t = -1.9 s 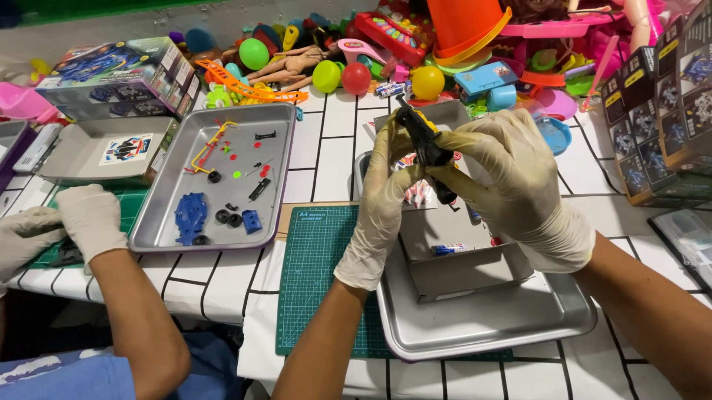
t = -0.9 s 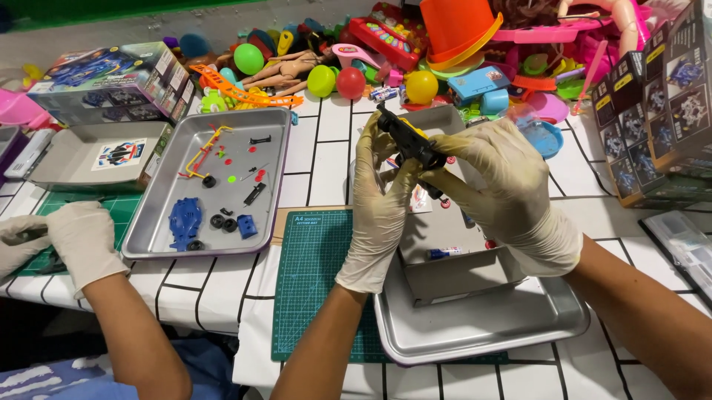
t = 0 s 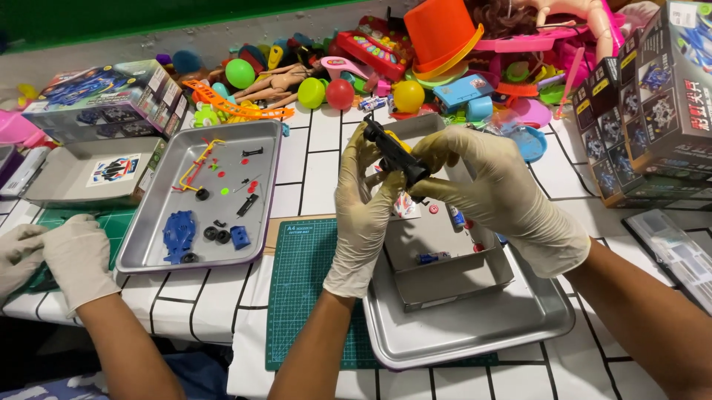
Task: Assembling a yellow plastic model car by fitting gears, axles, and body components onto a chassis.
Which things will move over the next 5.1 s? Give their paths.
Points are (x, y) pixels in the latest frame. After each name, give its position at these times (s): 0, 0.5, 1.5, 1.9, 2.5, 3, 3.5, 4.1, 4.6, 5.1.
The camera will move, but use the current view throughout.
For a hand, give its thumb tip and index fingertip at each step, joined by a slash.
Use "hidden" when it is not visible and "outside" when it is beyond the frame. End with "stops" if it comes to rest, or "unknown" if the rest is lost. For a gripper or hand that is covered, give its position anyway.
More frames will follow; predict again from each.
yellow and black model car: (396, 156) (395, 153) (396, 155) (398, 156) (399, 155) (408, 160) stops
left hand: (399, 169)/(365, 126) (402, 171)/(366, 126) (410, 186)/(363, 125) (414, 184)/(367, 129) (425, 185)/(375, 124) (425, 195)/(385, 125) (422, 196)/(387, 129) (421, 187)/(383, 128) (420, 188)/(384, 133) (424, 189)/(390, 131)
right hand: (411, 189)/(420, 157) (410, 191)/(421, 156) (413, 175)/(420, 156) (415, 176)/(428, 161) (412, 176)/(421, 145) (421, 193)/(408, 127) (418, 192)/(403, 122) (420, 187)/(399, 126) stops

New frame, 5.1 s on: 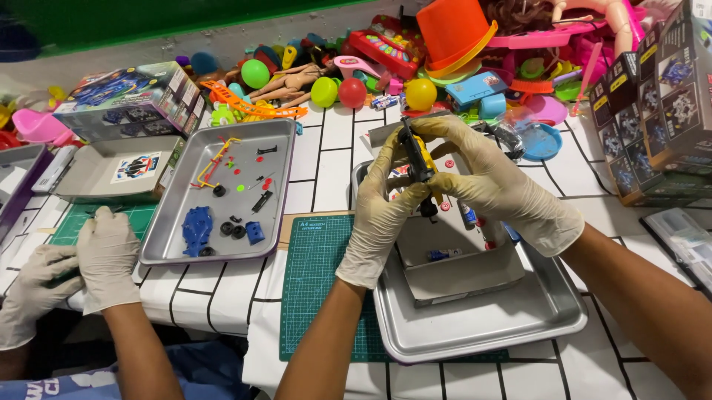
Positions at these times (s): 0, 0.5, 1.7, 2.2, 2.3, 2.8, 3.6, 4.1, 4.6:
yellow and black model car: (417, 159) (408, 162) (395, 171) (408, 180) (407, 179) (416, 177) (416, 186) stops
small red guide roller: (449, 163) (449, 163) (449, 163) (451, 165) (451, 165) (447, 159) (432, 135) (438, 134) (440, 132)
left hand: (433, 186)/(401, 129) (403, 170)/(371, 120) (407, 173)/(396, 151) (432, 182)/(414, 157) (429, 180)/(413, 158) (436, 184)/(431, 165) (405, 176)/(428, 167) (401, 171)/(430, 164) (392, 174)/(421, 173)
right hand: (426, 185)/(412, 125) (441, 163)/(422, 112) (459, 183)/(462, 169) (452, 168)/(449, 159) (454, 170)/(451, 159) (457, 127)/(457, 109) (436, 141)/(435, 124) (438, 144)/(446, 124) (438, 134)/(438, 116)

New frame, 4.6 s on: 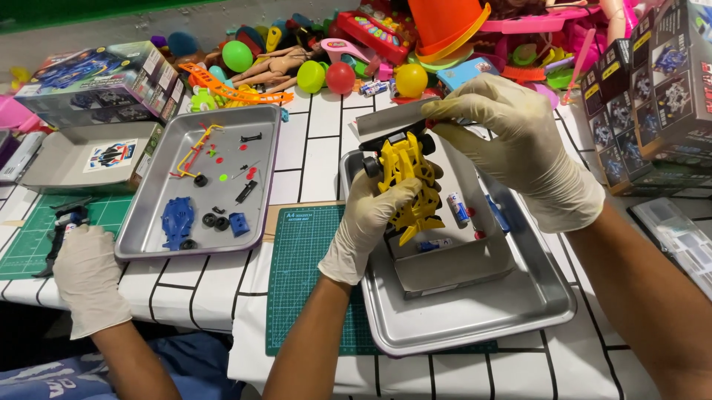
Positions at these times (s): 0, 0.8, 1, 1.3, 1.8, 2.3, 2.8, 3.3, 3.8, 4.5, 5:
yellow and black model car: (405, 178) (405, 178) (402, 177) (408, 179) (402, 178) (404, 180) (403, 181) (364, 155) (362, 156) (375, 159) (379, 161)
small red guide roller: (429, 122) (429, 124) (425, 119) (428, 123) (426, 123) (430, 125) (430, 125) (351, 96) (351, 99) (372, 102) hidden
left hand: (380, 164)/(410, 164) (383, 164)/(411, 166) (378, 160)/(416, 159) (377, 165)/(412, 175) (402, 182)/(406, 169) (381, 176)/(405, 175) (393, 186)/(401, 172) (369, 154)/(378, 134) (376, 152)/(367, 132) (389, 159)/(382, 139) (392, 164)/(397, 142)
right hand: (428, 124)/(427, 105) (426, 126)/(428, 104) (432, 120)/(425, 95) (428, 123)/(425, 108) (435, 119)/(425, 100) (433, 121)/(431, 103) (436, 120)/(433, 99) (463, 157)/(461, 150) (476, 205)/(468, 204) (466, 206)/(475, 206) (460, 182)/(460, 174)

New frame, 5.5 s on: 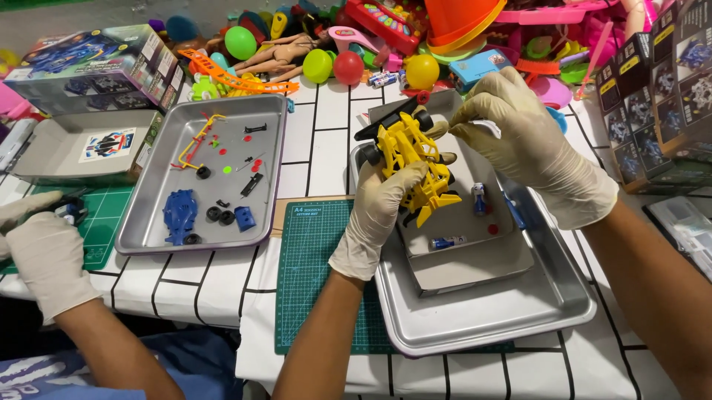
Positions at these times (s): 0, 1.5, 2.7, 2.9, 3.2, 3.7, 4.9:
yellow and black model car: (409, 159) (428, 162) (436, 159) stops
left hand: (420, 168)/(424, 141) (452, 177)/(447, 135) (457, 187)/(437, 110) (460, 186)/(437, 110) (459, 183)/(434, 110) (459, 185)/(438, 112) (456, 186)/(441, 112)
right hand: (452, 127)/(455, 120) (457, 108)/(471, 105) (460, 105)/(473, 104) (459, 107)/(475, 101) (461, 108)/(470, 101) (466, 105)/(473, 103) (468, 104)/(474, 103)

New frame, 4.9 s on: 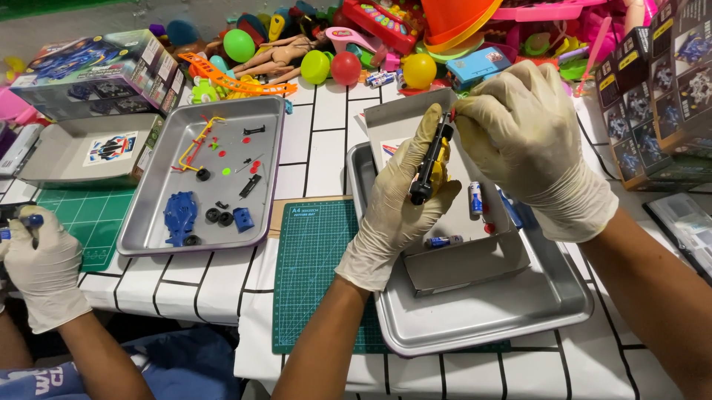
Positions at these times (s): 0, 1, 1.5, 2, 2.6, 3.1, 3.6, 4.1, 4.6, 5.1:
right hand: (459, 103)/(464, 103) (461, 110)/(465, 107) (457, 113)/(469, 116) (464, 113)/(472, 113) (457, 112)/(472, 118) (462, 112)/(470, 104) (468, 109)/(473, 107) (463, 108)/(469, 106) (468, 108)/(469, 109) (454, 102)/(468, 102)

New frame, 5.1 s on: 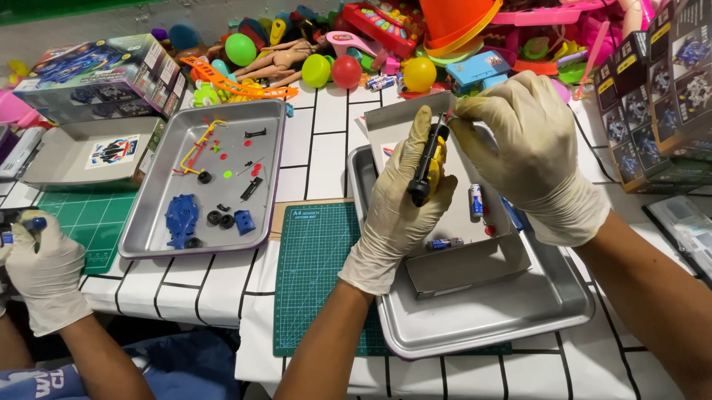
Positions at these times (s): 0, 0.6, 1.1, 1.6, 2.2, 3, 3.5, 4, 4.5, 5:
small red guide roller: (449, 114) (459, 117) (447, 113) (456, 116) (450, 115) (432, 110) (455, 120) (450, 114) (455, 121) (456, 124)
left hand: (446, 175)/(423, 116) (449, 184)/(435, 119) (438, 172)/(422, 117) (449, 180)/(434, 121) (441, 171)/(423, 119) (432, 174)/(398, 109) (448, 182)/(429, 118) (439, 174)/(420, 115) (444, 177)/(424, 118) (446, 184)/(428, 117)
right hand: (451, 105)/(466, 105) (464, 119)/(460, 118) (454, 109)/(469, 105) (467, 112)/(470, 113) (454, 113)/(466, 105) (468, 111)/(472, 99) (452, 120)/(461, 103) (451, 127)/(457, 102) (447, 122)/(458, 101) (453, 118)/(465, 112)

